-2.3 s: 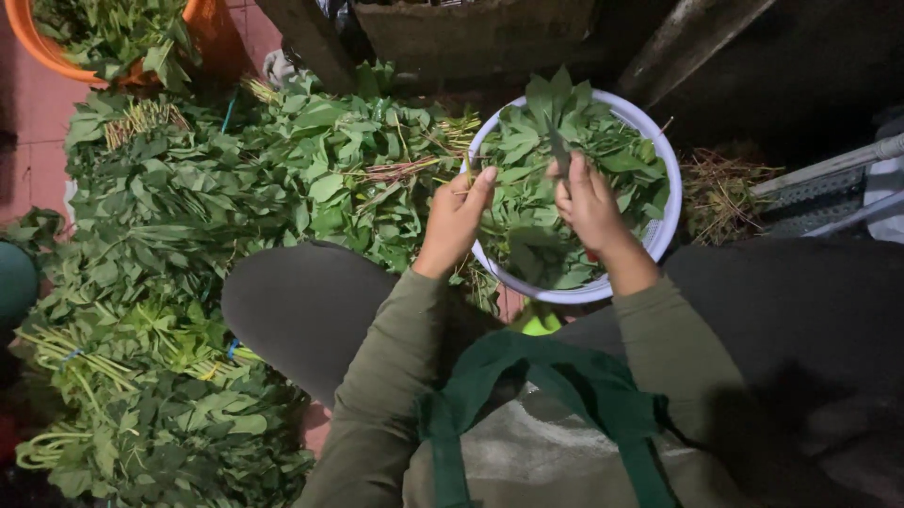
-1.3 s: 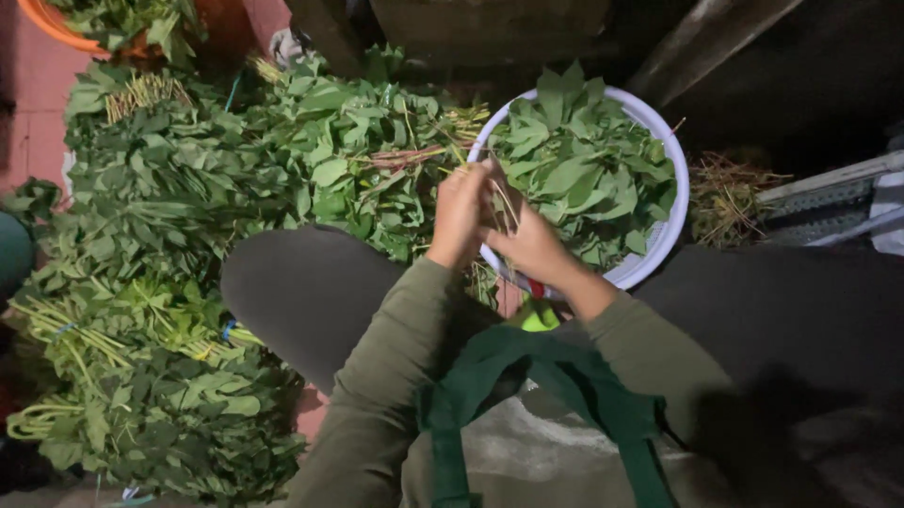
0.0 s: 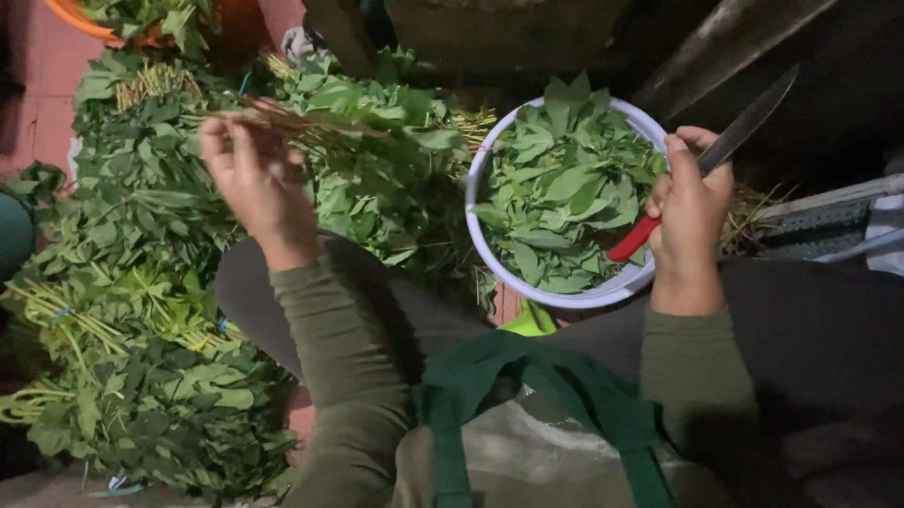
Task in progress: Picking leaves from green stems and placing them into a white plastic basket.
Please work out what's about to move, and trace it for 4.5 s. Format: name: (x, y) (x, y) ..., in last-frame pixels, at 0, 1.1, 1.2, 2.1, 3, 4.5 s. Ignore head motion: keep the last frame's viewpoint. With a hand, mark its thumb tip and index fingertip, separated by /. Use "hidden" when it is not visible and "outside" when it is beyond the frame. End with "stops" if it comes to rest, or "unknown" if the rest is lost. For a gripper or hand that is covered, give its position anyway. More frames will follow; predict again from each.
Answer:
red-handled knife: (702, 165) (750, 156) (720, 158) (599, 186) (646, 162) (563, 214)
leafy sprig with reddish stalks: (297, 124) (635, 131) (626, 146) (530, 192) (485, 212) (507, 200)
left hand: (234, 123)/(237, 117) (360, 132)/(329, 124) (415, 137)/(364, 107) (518, 174)/(517, 169) (455, 145)/(446, 115) (466, 142)/(500, 146)
right hand: (677, 141)/(685, 136) (727, 125)/(719, 138) (671, 133)/(685, 144) (548, 193)/(556, 172) (605, 167)/(604, 162) (584, 173)/(543, 185)

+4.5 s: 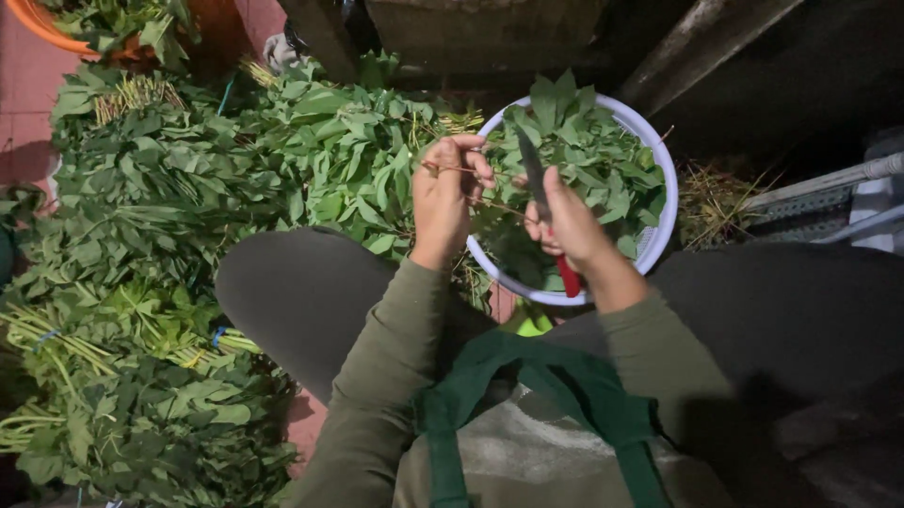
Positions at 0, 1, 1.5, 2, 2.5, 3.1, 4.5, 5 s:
red-handled knife: (545, 209) (547, 205) (558, 179) (562, 193) (556, 170) (545, 196) (563, 191) (512, 200)
leafy sprig with reddish stalks: (487, 198) (487, 175) (525, 187) (535, 206) (530, 205) (457, 173) (474, 180) hidden
left hand: (444, 141)/(478, 143) (427, 142)/(453, 142) (527, 183)/(530, 173) (538, 202)/(531, 198) (534, 199)/(529, 199) (470, 160)/(475, 167) (478, 188)/(471, 187) (365, 148)/(347, 141)
right hand: (564, 167)/(523, 181) (583, 165)/(530, 181) (577, 174)/(548, 186) (556, 178)/(548, 183) (568, 170)/(546, 183) (519, 194)/(544, 177) (552, 191)/(557, 185) (486, 206)/(480, 202)

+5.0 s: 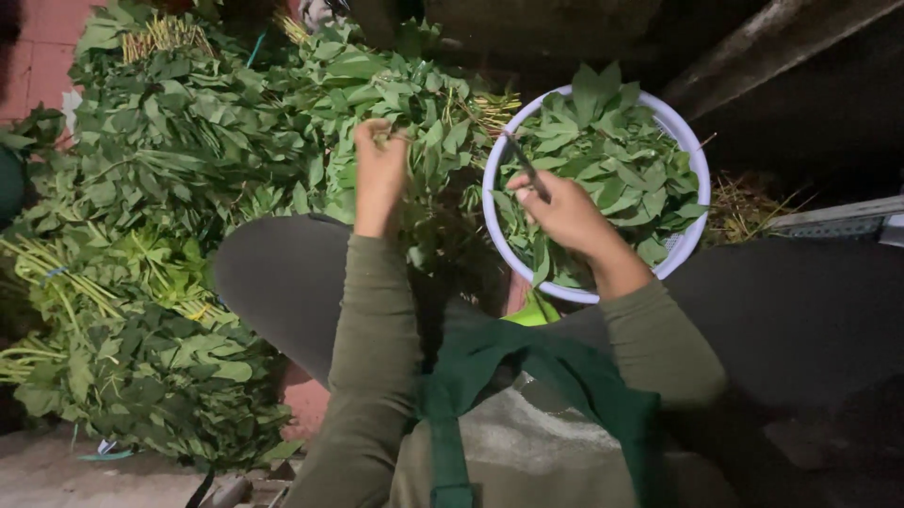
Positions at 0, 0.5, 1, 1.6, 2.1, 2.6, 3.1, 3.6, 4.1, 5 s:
red-handled knife: (544, 195) (544, 183) (610, 173) (559, 200) (561, 193) (627, 196) (591, 192) (572, 210) (637, 192) (643, 182)
leafy sprig with yellow-green stem: (395, 141) (456, 163) (504, 174) (512, 175) (507, 173) (511, 179) (512, 180) (483, 163) (478, 160) hidden
left hand: (401, 125)/(382, 115) (387, 124)/(428, 128) (497, 151)/(505, 144) (523, 160)/(518, 136) (525, 162)/(513, 134) (519, 161)/(514, 137) (517, 163)/(521, 147) (485, 142)/(494, 128) (478, 140)/(487, 131) (357, 123)/(301, 107)
right hand: (517, 198)/(510, 193) (507, 200)/(508, 177) (580, 159)/(588, 153) (570, 170)/(542, 171) (570, 172)/(551, 172) (629, 147)/(621, 153) (601, 161)/(577, 181) (594, 169)/(547, 183) (669, 149)/(628, 147) (684, 140)/(633, 158)

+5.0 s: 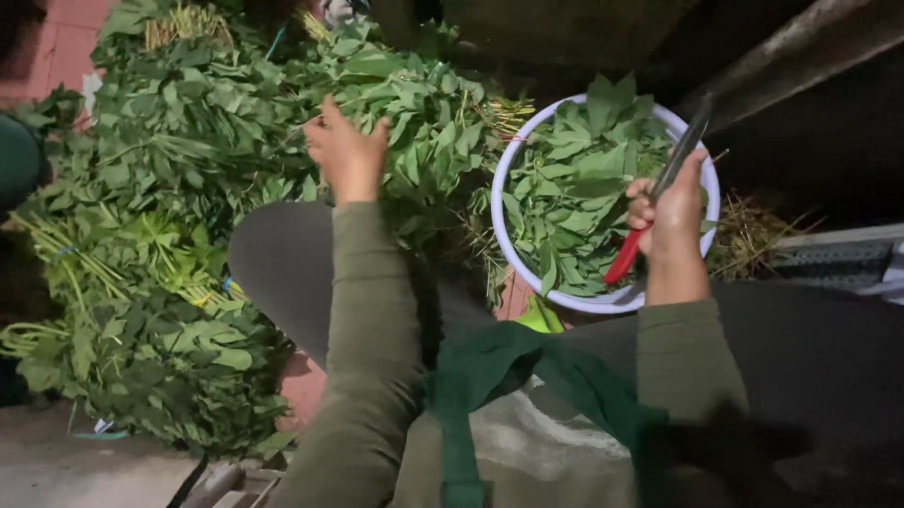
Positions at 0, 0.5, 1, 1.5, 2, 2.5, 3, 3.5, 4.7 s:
red-handled knife: (660, 190) (643, 190) (641, 186) (617, 195) (658, 188) (608, 201) (676, 199) (642, 185) (631, 199)
leafy sprig with tan stem: hidden (451, 199) (414, 116) (517, 148) (562, 166) (560, 162) (546, 152) (551, 149) (536, 173)
left hand: (379, 114)/(326, 95) (469, 214)/(470, 210) (416, 114)/(412, 113) (512, 130)/(506, 121) (531, 150)/(538, 146) (542, 161)/(551, 153) (540, 156)/(551, 148) (532, 152)/(540, 142) (546, 174)/(548, 163)
right hand: (705, 150)/(651, 166) (683, 152)/(642, 144) (680, 150)/(637, 146) (647, 165)/(603, 150) (626, 177)/(628, 162) (629, 172)/(590, 174) (703, 157)/(659, 170) (661, 175)/(632, 154) (631, 176)/(634, 177)

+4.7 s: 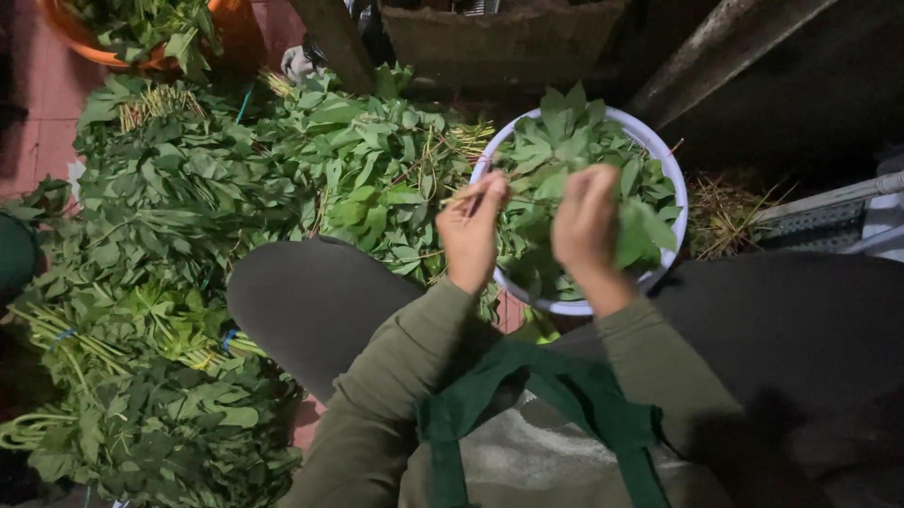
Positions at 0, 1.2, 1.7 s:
red-handled knife: (586, 198) (547, 211) (580, 221)
right hand: (582, 176)/(586, 176) (560, 184)/(531, 197) (526, 216)/(537, 160)

